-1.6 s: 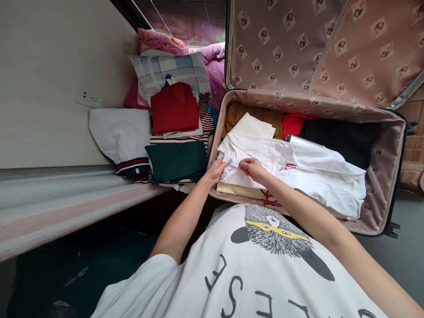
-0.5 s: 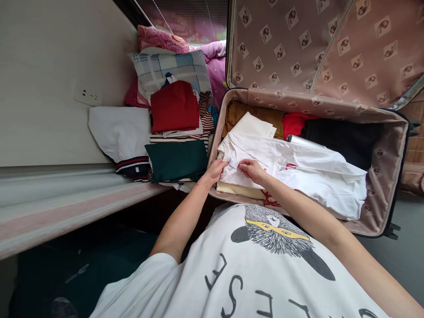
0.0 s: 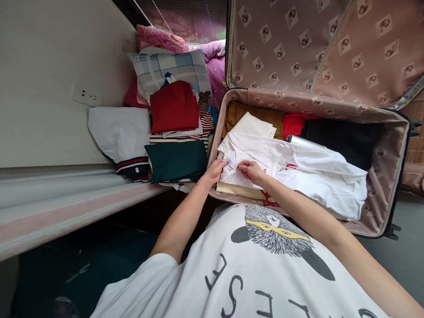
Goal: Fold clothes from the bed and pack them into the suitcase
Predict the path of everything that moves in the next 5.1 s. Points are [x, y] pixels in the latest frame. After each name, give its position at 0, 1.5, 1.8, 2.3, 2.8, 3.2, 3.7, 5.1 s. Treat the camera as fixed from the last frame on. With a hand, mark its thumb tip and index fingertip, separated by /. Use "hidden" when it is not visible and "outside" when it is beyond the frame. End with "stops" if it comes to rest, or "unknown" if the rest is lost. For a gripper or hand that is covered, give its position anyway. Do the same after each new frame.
right hand: [236, 167]/[239, 167] [236, 167]/[239, 168] [236, 167]/[239, 168] [237, 166]/[240, 166] [238, 165]/[241, 165] [238, 164]/[239, 165] [230, 163]/[222, 157] [229, 163]/[226, 155]

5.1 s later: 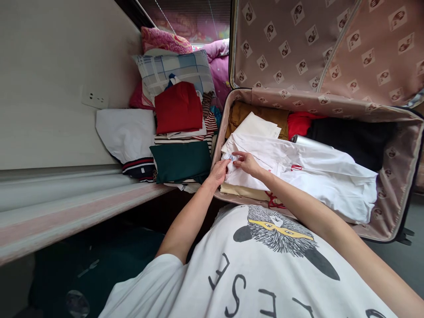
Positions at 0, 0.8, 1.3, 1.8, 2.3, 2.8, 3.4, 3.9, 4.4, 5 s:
white shirt with red print: [298, 174] [298, 175] [288, 169] [290, 170] [293, 164] [288, 159] [290, 161] [294, 162] [315, 162] [325, 176]
right hand: [233, 164]/[230, 156] [236, 163]/[233, 155] [308, 156]/[305, 147] [356, 173]/[353, 162] [376, 177]/[366, 175] [364, 194]/[356, 191] [352, 197]/[356, 201] [363, 201]/[356, 199] [380, 213]/[372, 212] [373, 227]/[366, 229]

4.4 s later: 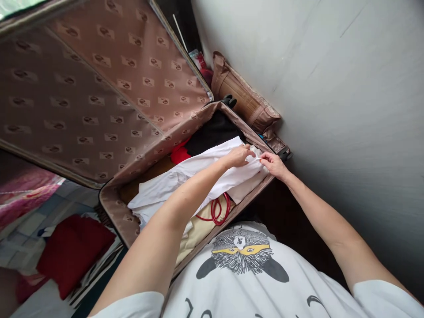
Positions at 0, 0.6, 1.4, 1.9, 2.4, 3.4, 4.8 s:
white shirt with red print: [202, 172] [211, 176] [212, 182] [212, 171] [212, 170] [200, 176] [204, 179]
left hand: [247, 161]/[254, 157] [255, 171]/[259, 174] [240, 160]/[244, 156] [224, 131]/[226, 130] [225, 132]/[228, 129] [241, 182]/[243, 176] [201, 154]/[202, 155]
right hand: [258, 161]/[260, 162] [265, 173]/[266, 177] [267, 176]/[267, 177] [252, 164]/[248, 164] [251, 167]/[250, 165] [258, 179]/[253, 172] [234, 137]/[231, 136]

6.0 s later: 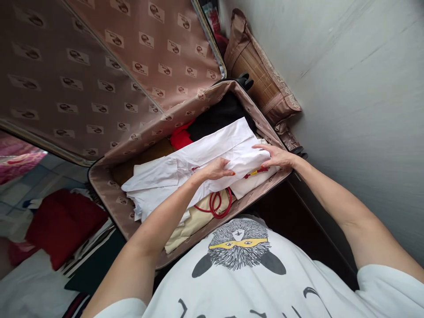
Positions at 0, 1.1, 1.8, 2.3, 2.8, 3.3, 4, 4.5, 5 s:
white shirt with red print: [197, 167] [198, 168] [200, 170] [201, 173] [205, 177] [206, 178] [234, 163] [220, 173] [175, 199]
left hand: [236, 174]/[234, 173] [245, 164]/[242, 163] [204, 191]/[202, 181] [174, 217]/[174, 209] [164, 227]/[171, 218] [203, 174]/[205, 166] [246, 127]/[251, 119] [230, 119]/[231, 116] [134, 181]/[138, 182]
right hand: [263, 165]/[259, 158] [264, 159]/[263, 148] [259, 155]/[259, 143] [260, 159]/[265, 160] [274, 163]/[273, 160] [262, 164]/[268, 158] [278, 164]/[278, 152] [265, 196]/[261, 167] [161, 248]/[147, 221]

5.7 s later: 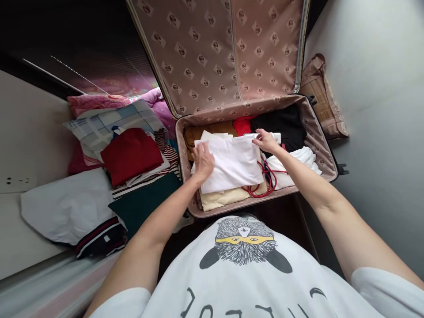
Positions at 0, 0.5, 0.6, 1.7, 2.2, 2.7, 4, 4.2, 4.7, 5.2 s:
white shirt with red print: [230, 163] [230, 161] [230, 160] [218, 138] [224, 166] [224, 166] [224, 168] [228, 172] [240, 182] [215, 145]
left hand: [212, 156]/[210, 144] [232, 181]/[236, 180] [232, 184]/[236, 182] [181, 129]/[184, 125] [210, 183]/[206, 180] [205, 180]/[204, 179] [205, 165]/[201, 163] [203, 172]/[188, 162] [214, 192]/[215, 190] [187, 137]/[184, 135]
right hand: [253, 143]/[253, 132] [254, 138]/[255, 137] [255, 140]/[255, 138] [264, 122]/[259, 114] [253, 184]/[251, 176] unknown

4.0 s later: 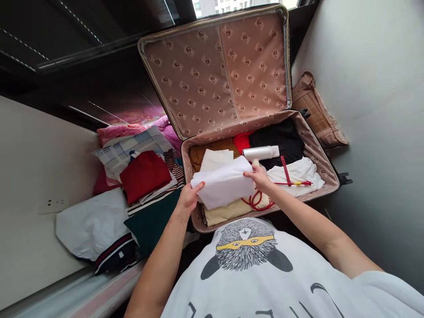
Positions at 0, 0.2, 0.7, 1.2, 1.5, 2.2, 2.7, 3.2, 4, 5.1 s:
white shirt with red print: [224, 183] [227, 187] [239, 196] [215, 161] [211, 155] stops
folded dark red garment: [145, 175] [145, 175] [145, 175] [145, 175] [145, 175] [145, 175] [145, 173] [134, 174] [217, 201] [219, 195]
left hand: [206, 181]/[203, 179] [204, 189]/[192, 179] [215, 206]/[216, 205] [190, 157]/[187, 155] [208, 161]/[200, 148] [195, 182]/[192, 172] [140, 184]/[129, 186] [132, 183]/[129, 176] unknown

